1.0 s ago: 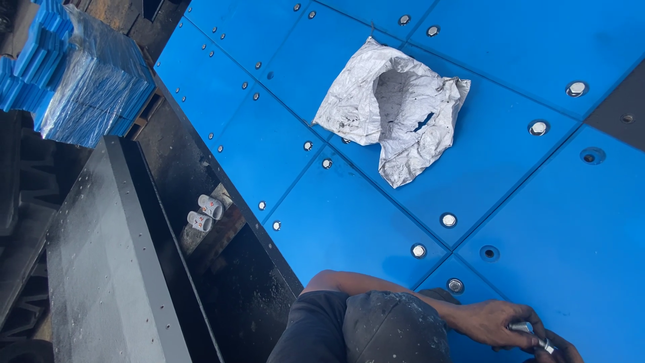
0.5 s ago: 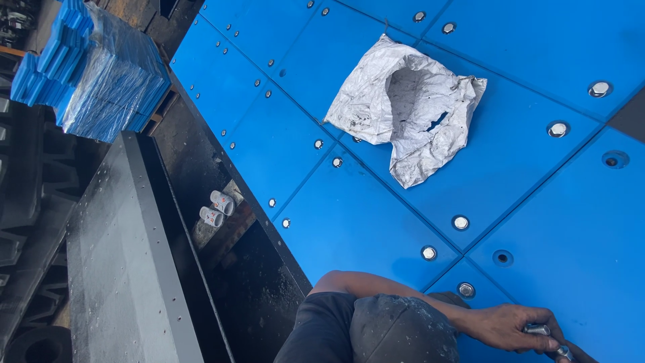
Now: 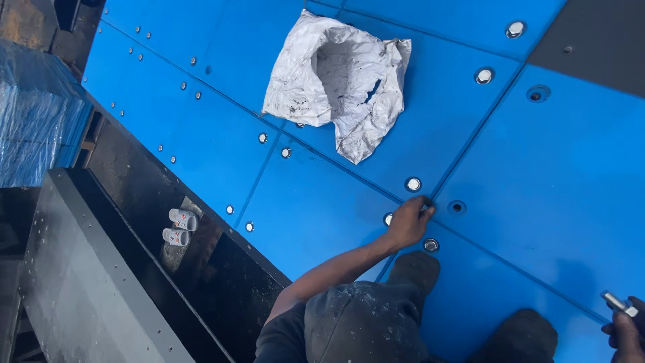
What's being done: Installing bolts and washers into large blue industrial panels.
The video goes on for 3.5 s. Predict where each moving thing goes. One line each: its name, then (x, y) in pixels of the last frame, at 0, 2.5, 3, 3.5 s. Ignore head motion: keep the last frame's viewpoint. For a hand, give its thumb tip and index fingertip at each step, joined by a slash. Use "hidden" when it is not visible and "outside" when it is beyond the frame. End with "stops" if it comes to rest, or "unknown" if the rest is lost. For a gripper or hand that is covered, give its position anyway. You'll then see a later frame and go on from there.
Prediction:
left hand: (434, 214)/(430, 208) (445, 224)/(455, 206) stops

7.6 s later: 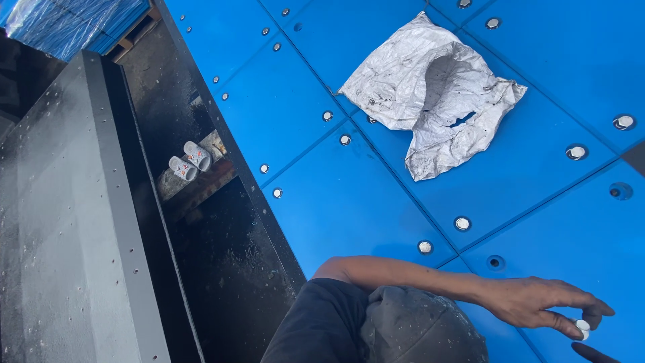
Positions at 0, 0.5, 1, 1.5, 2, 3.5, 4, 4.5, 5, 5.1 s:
silver hex bolt: (582, 329) (518, 277) (501, 290) (515, 284) (490, 259) (490, 262) (491, 264) (493, 265) hidden hidden
left hand: (572, 332)/(602, 311) (510, 285)/(518, 278) (488, 287)/(495, 278) (450, 259)/(454, 245) (469, 269)/(470, 247) (471, 272)/(471, 249) (473, 272)/(473, 249) (474, 272)/(474, 249) (478, 269)/(479, 247) (481, 268)/(480, 248)

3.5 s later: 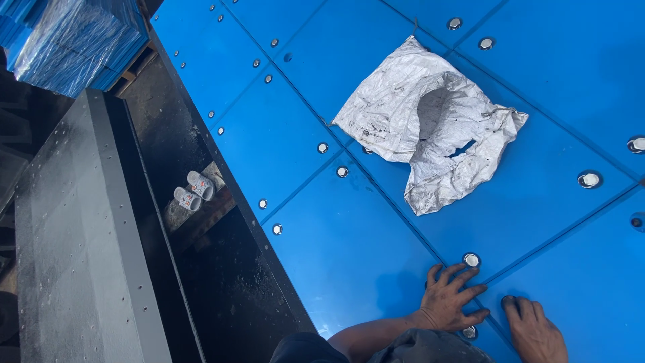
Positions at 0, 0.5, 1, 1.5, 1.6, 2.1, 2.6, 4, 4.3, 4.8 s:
silver hex bolt: (507, 300) (508, 302) (510, 306) hidden hidden hidden hidden (518, 326) stops
left hand: (486, 318)/(484, 291) (488, 318)/(486, 291) (489, 319)/(487, 292) (494, 315)/(492, 291) (496, 314)/(493, 291) (496, 315)/(495, 290) (494, 315)/(491, 291) (416, 110)/(411, 102) (421, 126)/(409, 116) outside
right hand: (515, 318)/(509, 297) (519, 320)/(508, 299) (501, 312)/(527, 313) (510, 308)/(522, 310) (510, 310)/(523, 310) (488, 318)/(516, 311) (508, 325)/(523, 306) outside outside outside

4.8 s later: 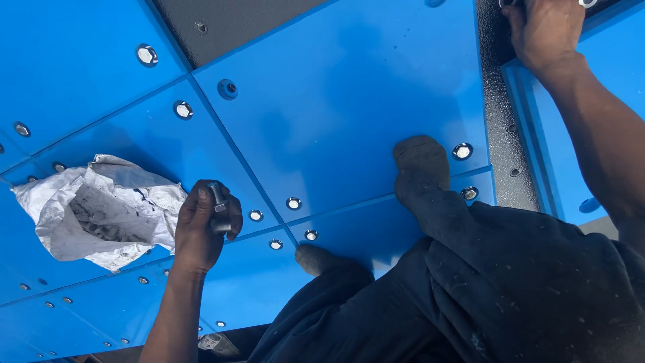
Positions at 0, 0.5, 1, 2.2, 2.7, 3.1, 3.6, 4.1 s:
silver hex bolt: (217, 196) (373, 98) (422, 96) hidden hidden hidden (507, 17) (495, 11)
silver hex bolt: (221, 227) (376, 139) (413, 140) hidden hidden hidden hidden hidden
flat metal washer: hidden outside (437, 70) hidden hidden hidden (511, 19) (496, 17)
left hand: (200, 186)/(225, 192) (368, 102)/(381, 88) (417, 110)/(425, 93) (436, 92)/(438, 72) unknown
right hand: (516, 8)/(519, 7) (510, 2)/outside (451, 76)/(455, 71) unknown

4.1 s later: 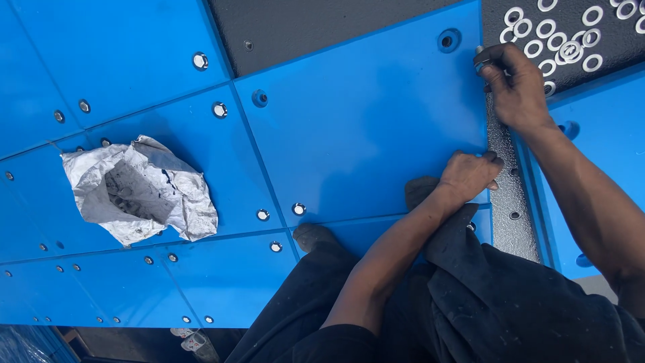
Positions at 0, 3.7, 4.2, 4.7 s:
silver hex bolt: (482, 58) (432, 54) stops
silver hex bolt: hidden hidden (392, 147) (260, 197)
flat metal washer: hidden hidden (543, 55) (513, 49)
left hand: (495, 187)/(492, 167) (488, 175)/(484, 168) (395, 154)/(408, 140) (244, 194)/(260, 200)
right hand: (483, 65)/(483, 62) (428, 21)/(439, 15) (541, 73)/(551, 63) (513, 53)/(518, 48)

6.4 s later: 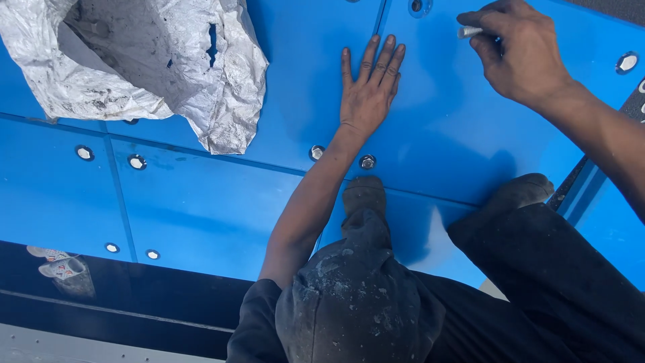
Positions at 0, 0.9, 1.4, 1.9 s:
silver hex bolt: (470, 31) (418, 10) stops
right hand: (474, 39)/(467, 21) (440, 12)/(429, 9) (427, 9)/(433, 6) (418, 7)/(430, 2)

